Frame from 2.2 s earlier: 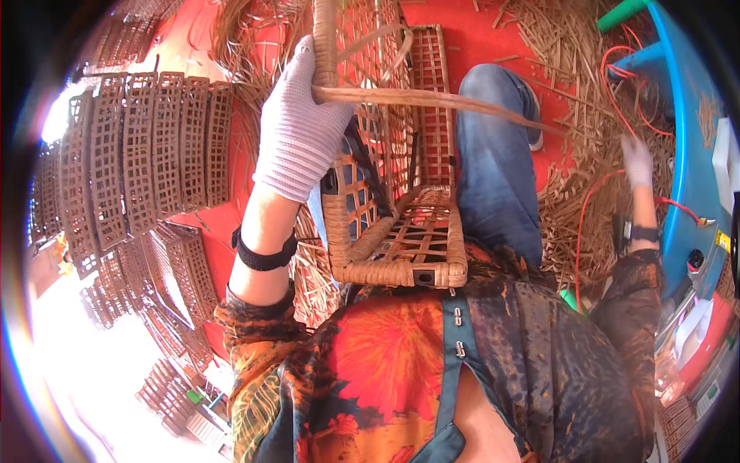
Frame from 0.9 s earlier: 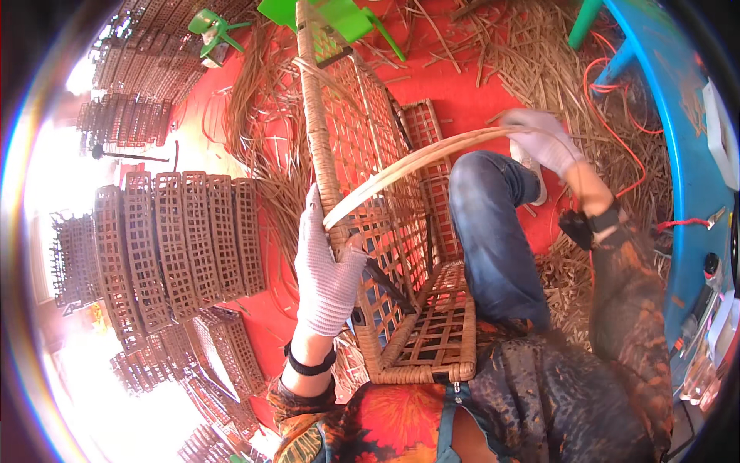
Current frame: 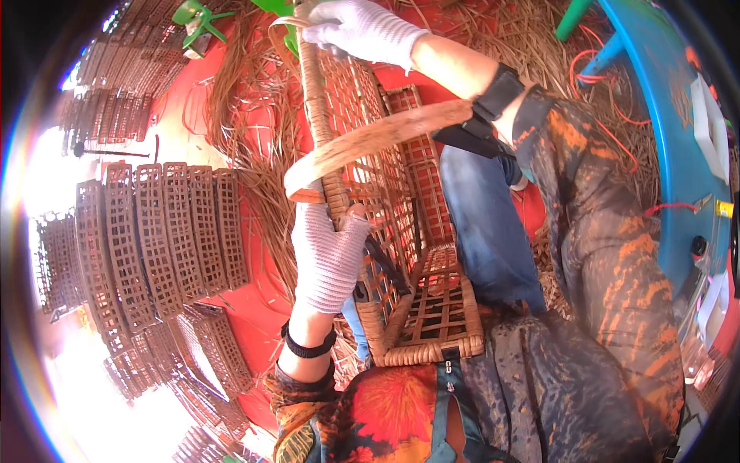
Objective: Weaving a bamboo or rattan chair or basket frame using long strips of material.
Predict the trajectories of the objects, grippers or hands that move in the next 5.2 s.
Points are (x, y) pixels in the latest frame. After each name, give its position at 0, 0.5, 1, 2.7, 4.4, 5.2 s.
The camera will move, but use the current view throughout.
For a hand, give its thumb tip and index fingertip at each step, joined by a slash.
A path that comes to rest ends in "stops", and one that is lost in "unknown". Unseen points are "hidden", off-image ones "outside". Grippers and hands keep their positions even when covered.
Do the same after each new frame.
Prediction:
woven rattan basket frame: (382, 203) (381, 206) (381, 208) (356, 212) (375, 207) (375, 207)
long rattan strip bundle: (376, 135) (365, 118) (405, 173) stops
long rattan strip bundle: (283, 29) (330, 5) outside (281, 45) (291, 170) (168, 173)
left hand: (357, 213)/(322, 161) (342, 213)/(305, 168) (308, 62)/(299, 60) (219, 46)/(231, 53) (139, 202)/(137, 188) (147, 112)/(145, 96)
right hand: (303, 33)/(318, 36) (313, 20)/(312, 27) (311, 27)/(316, 29) (386, 54)/(389, 56) (373, 3)/(363, 2) (343, 44)/(362, 57)

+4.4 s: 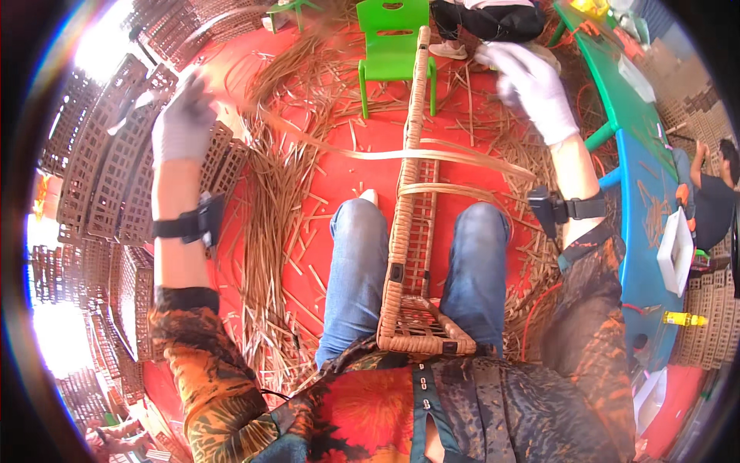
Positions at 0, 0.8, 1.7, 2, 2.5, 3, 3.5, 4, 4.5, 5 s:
woven rattan basket frame: (414, 220) (414, 220) (414, 220) (414, 220) (414, 220) (414, 220) (407, 209) (395, 209) (394, 207) (412, 190)
long rattan strip bundle: (347, 150) (424, 40) (402, 75) (426, 111) (405, 86) (444, 93) (434, 96) (418, 102) (404, 101) (413, 105)
left hand: (194, 87)/(197, 77) (311, 10)/outside (322, 67)/(338, 53) (292, 114)/(307, 103) (392, 80)/(410, 72) (418, 95)/(417, 104) (394, 88)/(399, 91) (376, 83)/(382, 87) (380, 83)/(384, 85) (392, 93)/(400, 91)
right hand: (493, 67)/(482, 63) (483, 80)/(478, 95) (464, 100)/(468, 112) (574, 175)/(573, 183) (424, 94)/(420, 90) (466, 105)/(461, 107) (450, 107)/(442, 111) (433, 105)/(427, 113) (421, 109)/(414, 114) (420, 112)/(412, 119)

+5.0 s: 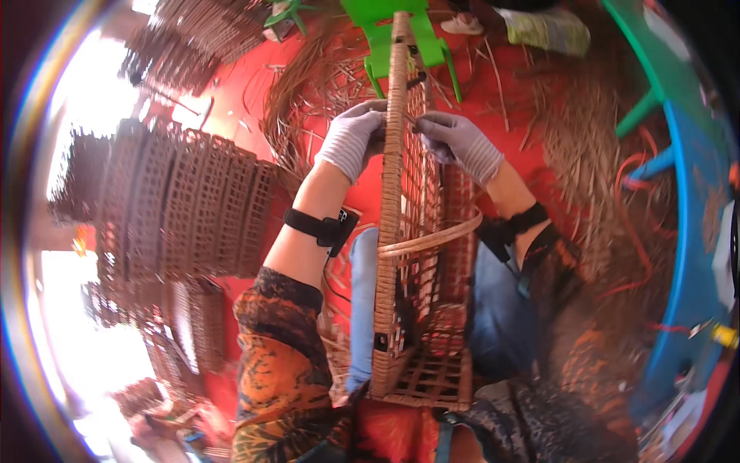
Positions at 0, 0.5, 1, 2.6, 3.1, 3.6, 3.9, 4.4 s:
woven rattan basket frame: (416, 226) (402, 240) (397, 253) (408, 284) (431, 273) (418, 283) (432, 276) (439, 278)
long rattan strip bundle: (409, 118) (450, 177) (467, 211) (485, 137) (432, 125) (493, 154) (440, 155) (486, 119)
left hand: (379, 112)/(391, 104) (396, 121)/(405, 113) (392, 117)/(391, 109) (427, 153)/(408, 100) (417, 160)/(403, 111) (415, 160)/(397, 110) (417, 158)/(397, 109) (430, 158)/(411, 102)
right hand: (418, 126)/(414, 133) (427, 128)/(423, 135) (413, 116)/(409, 118) (647, 269)/(654, 276) (452, 141)/(449, 141) (611, 223)/(618, 224) (423, 141)/(426, 144) (535, 140)/(532, 146)

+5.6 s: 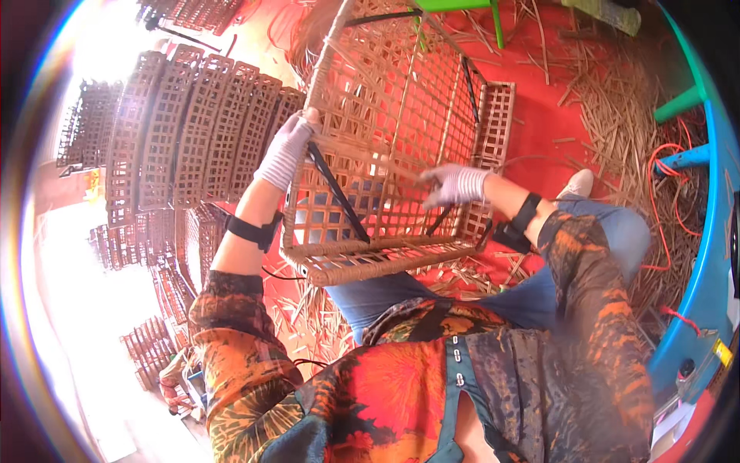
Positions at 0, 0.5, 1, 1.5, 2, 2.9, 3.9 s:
woven rattan basket frame: (393, 145) (392, 148) (387, 152) (399, 71) (422, 54) (393, 174) (441, 266)
long rattan strip bundle: (370, 156) (421, 163) (389, 171) (396, 63) (492, 84) (480, 153) hidden
left hand: (310, 116)/(316, 118) (314, 131)/(311, 124) (309, 73)/(307, 71) (225, 109)/(218, 92) (373, 171)/(373, 168) (247, 161)/(247, 121) (440, 252)/(451, 215)
right hand: (425, 206)/(421, 183) (530, 182)/(540, 180) (499, 158)/(504, 162) (554, 67)/(561, 74) outside (525, 17)/outside (482, 137)/(488, 124)

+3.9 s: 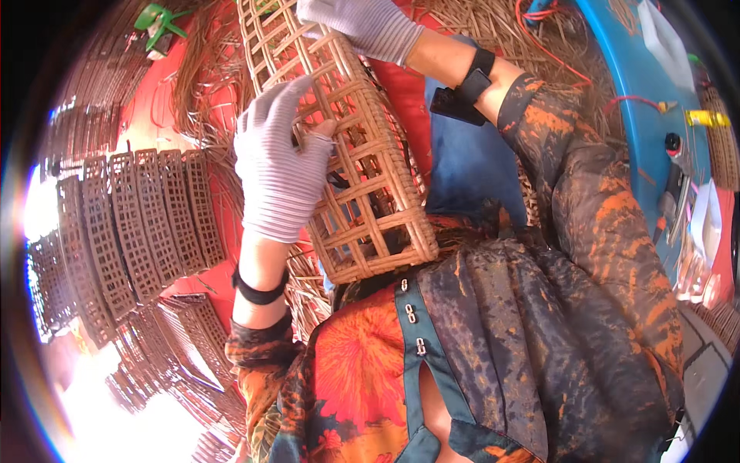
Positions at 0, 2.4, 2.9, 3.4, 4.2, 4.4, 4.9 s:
woven rattan basket frame: (341, 150) (331, 108) stops
long rattan strip bundle: hidden hidden (168, 188) (228, 45) (221, 62) (273, 48) (249, 18)

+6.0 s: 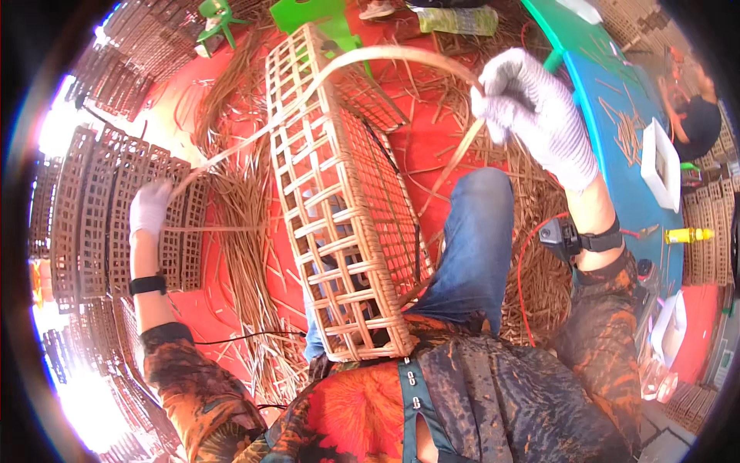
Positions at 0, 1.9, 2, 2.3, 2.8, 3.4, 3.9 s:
woven rattan basket frame: (347, 197) (347, 197) (347, 197) (347, 197) (380, 192) (396, 191) (394, 189)
long rattan strip bundle: (324, 75) (302, 134) (300, 137) (334, 91) (398, 83) (388, 142) (380, 191)
left hand: (168, 179)/(167, 187) (257, 160)/(266, 166) (268, 152)/(278, 157) (252, 176)/(262, 174) (340, 188)/(306, 168) (381, 224)/(348, 189) (391, 240)/(356, 204)
right hand: (481, 103)/(487, 89) (348, 117)/(349, 113) (333, 126)/(334, 121) (369, 105)/(371, 112) (418, 134)/(402, 149) (463, 145)/(448, 156) (454, 148)/(436, 161)

